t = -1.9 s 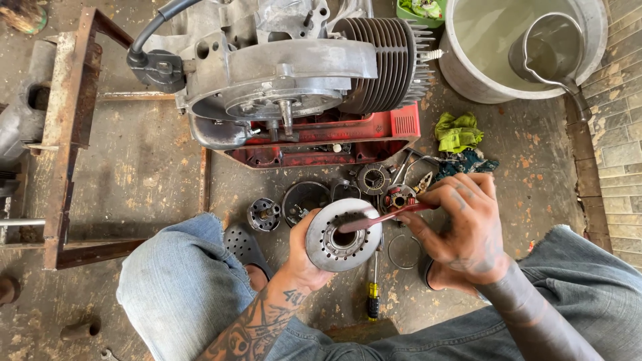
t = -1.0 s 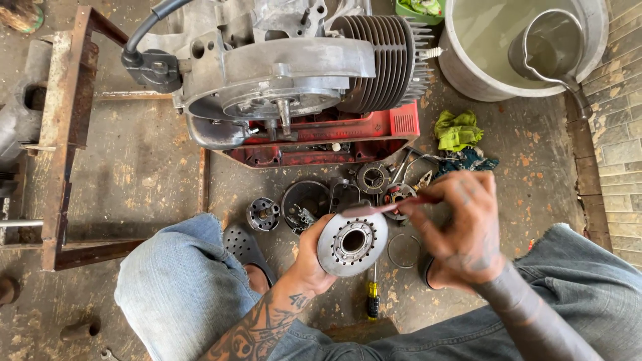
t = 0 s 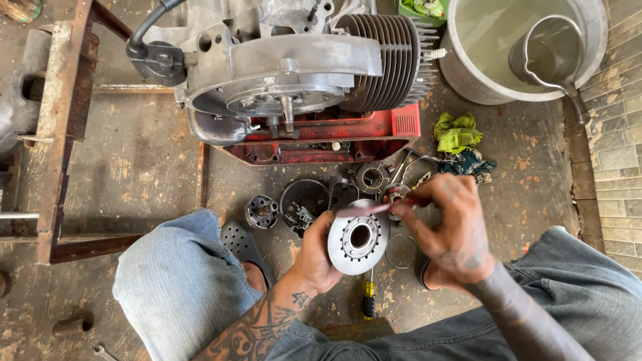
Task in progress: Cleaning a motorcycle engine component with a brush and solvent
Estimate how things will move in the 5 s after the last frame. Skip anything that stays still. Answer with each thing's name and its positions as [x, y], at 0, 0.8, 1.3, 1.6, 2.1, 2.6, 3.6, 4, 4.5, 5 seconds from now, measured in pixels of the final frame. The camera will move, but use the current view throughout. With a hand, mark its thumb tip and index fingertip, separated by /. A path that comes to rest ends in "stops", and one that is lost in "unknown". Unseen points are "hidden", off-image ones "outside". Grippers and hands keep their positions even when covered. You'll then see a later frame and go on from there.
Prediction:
round perforated metal clutch hub: [358, 237] [355, 236] [351, 239] [351, 237] [352, 236] [353, 234] [356, 237] [358, 238] [362, 234] [371, 227]
red toothbrush: [386, 207] [367, 234] [395, 195] [388, 209] [387, 210] [379, 222] [372, 232] [391, 208] [385, 220] [397, 201]
left hand: [342, 220]/[359, 218] [343, 216]/[353, 221] [346, 204]/[354, 217] [344, 204]/[351, 220] [338, 210]/[345, 223] [340, 211]/[346, 223] [344, 215]/[351, 222] [349, 211]/[358, 217] [347, 216]/[364, 214] [344, 218]/[366, 205]
right hand: [392, 215]/[409, 205] [376, 229]/[395, 216] [399, 207]/[417, 196] [396, 212]/[415, 202] [394, 217]/[411, 208] [389, 221]/[408, 210] [384, 228]/[402, 218] [398, 213]/[415, 204] [393, 223]/[410, 214] [404, 208]/[422, 199]

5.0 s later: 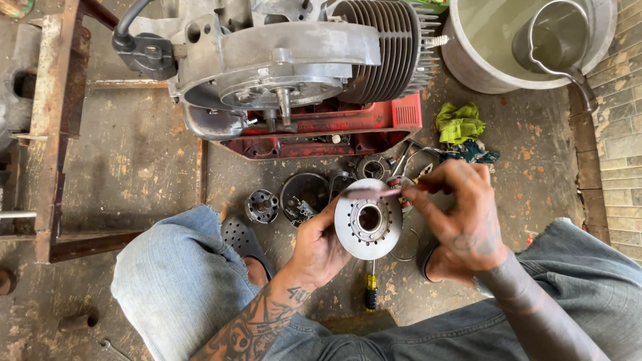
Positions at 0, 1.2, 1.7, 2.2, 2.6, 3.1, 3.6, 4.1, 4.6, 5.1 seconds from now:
round perforated metal clutch hub: [368, 219] [367, 213] [366, 214] [366, 216] [365, 216] [364, 214] [363, 212] stops
red toothbrush: [395, 192] [383, 208] [393, 197] [396, 187] [397, 188] [394, 199] [391, 203] [395, 202] stops
left hand: [341, 210]/[363, 197] [337, 210]/[354, 179] [336, 216]/[353, 180] [338, 221]/[354, 182] [338, 223]/[355, 184] [336, 219]/[353, 180] [335, 217]/[352, 179] [335, 214]/[353, 177] [334, 214]/[352, 175] [334, 216]/[352, 180]
right hand: [402, 199]/[421, 190] [393, 208]/[411, 199] [395, 202]/[413, 193] [402, 197]/[421, 191] [403, 198]/[420, 193] [403, 203]/[421, 195] [403, 203]/[421, 197] [403, 205]/[424, 195] [403, 204]/[427, 194] [407, 202]/[430, 193]

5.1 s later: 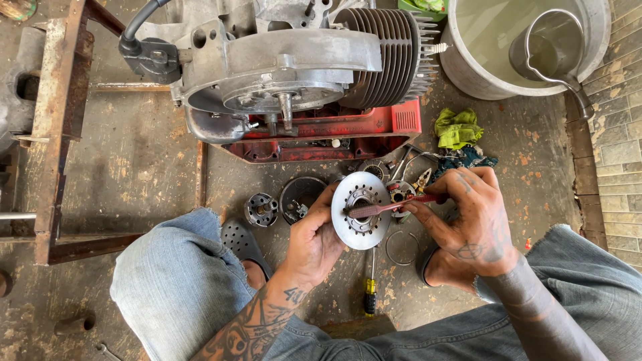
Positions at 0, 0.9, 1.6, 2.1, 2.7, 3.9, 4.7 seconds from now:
round perforated metal clutch hub: [361, 211] [364, 211] [362, 210] [359, 212] [360, 214] [356, 214] [332, 201]
red toothbrush: [397, 205] [392, 207] [396, 202] [392, 204] [396, 199] [407, 185] [394, 215]
left hand: [334, 219]/[352, 184] [337, 216]/[356, 183] [332, 210]/[350, 180] [332, 209]/[350, 183] [333, 209]/[352, 189] [337, 205]/[356, 191] [306, 200]/[318, 192]

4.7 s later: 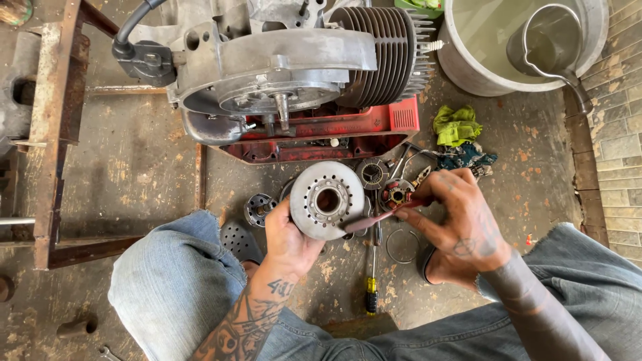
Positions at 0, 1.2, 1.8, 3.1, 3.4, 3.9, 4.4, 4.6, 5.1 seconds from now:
round perforated metal clutch hub: [327, 201] [330, 207] [331, 208] [334, 210] [336, 214] [344, 223] [350, 216] [351, 222] [345, 228]
red toothbrush: [389, 214] [395, 201] [400, 192] [373, 227] [373, 231] [376, 220] [413, 173] [417, 172] [421, 171]
left hand: [300, 200]/[312, 192] [304, 202]/[314, 199] [305, 202]/[314, 198] [306, 200]/[317, 200] [312, 204]/[319, 203] [323, 206]/[339, 202] [308, 198]/[345, 192] [324, 214]/[345, 207] [322, 216]/[342, 211]
right hand: [397, 212]/[414, 201] [401, 208]/[421, 197] [405, 202]/[425, 192] [384, 226]/[402, 213] [384, 228]/[401, 215] [386, 224]/[404, 211] [423, 175]/[424, 172] [425, 174]/[425, 174] [430, 174]/[430, 174]

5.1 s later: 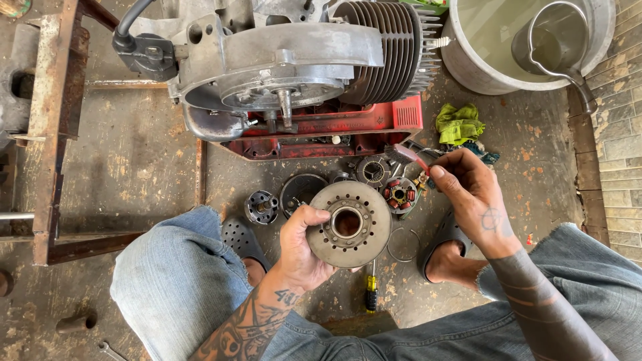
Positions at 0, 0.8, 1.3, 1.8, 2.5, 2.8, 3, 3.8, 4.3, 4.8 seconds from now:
round perforated metal clutch hub: [348, 224] [341, 225] [347, 234] [363, 236] [355, 225] [354, 226] [356, 226] [354, 221] [352, 219] [356, 216]
red toothbrush: [425, 167] [432, 164] [434, 165] [435, 166] [401, 196] [387, 207] [378, 224] [381, 216] [396, 193] [373, 224]
left hand: [325, 212]/[346, 206] [316, 228]/[348, 214] [321, 241]/[349, 219] [347, 235]/[358, 195] [317, 202]/[367, 192] [316, 199]/[364, 189] [319, 201]/[364, 190] [316, 196]/[356, 185] [319, 192]/[356, 184] [317, 187]/[359, 186]
right hand: [434, 171]/[434, 170] [442, 169]/[441, 169] [443, 167]/[441, 169] [446, 171]/[445, 173] [411, 202]/[418, 195] [402, 209]/[413, 202] [391, 223]/[404, 213] [395, 213]/[409, 204] [404, 200]/[417, 193] [386, 217]/[400, 207]

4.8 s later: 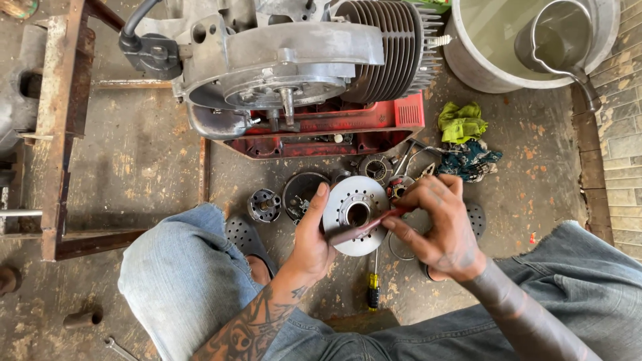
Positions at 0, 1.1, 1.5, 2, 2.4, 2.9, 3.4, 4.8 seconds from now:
round perforated metal clutch hub: [356, 216] [358, 214] [351, 210] [339, 202] [333, 202] [339, 202] stops
red toothbrush: [373, 224] [378, 219] [378, 213] [396, 193] [390, 202] [384, 218] [410, 188] [402, 184]
left hand: [317, 186]/[359, 185] [319, 186]/[358, 182] [312, 187]/[343, 182] [295, 177]/[334, 178] [295, 172]/[328, 172] [297, 181]/[330, 173] [299, 183]/[327, 175] [303, 188]/[326, 182]
right hand: [386, 216]/[400, 207] [393, 212]/[408, 199] [391, 212]/[406, 201] [402, 201]/[416, 193] [399, 210]/[417, 198] [401, 217]/[419, 207] [416, 200]/[436, 190] [409, 192]/[430, 187]

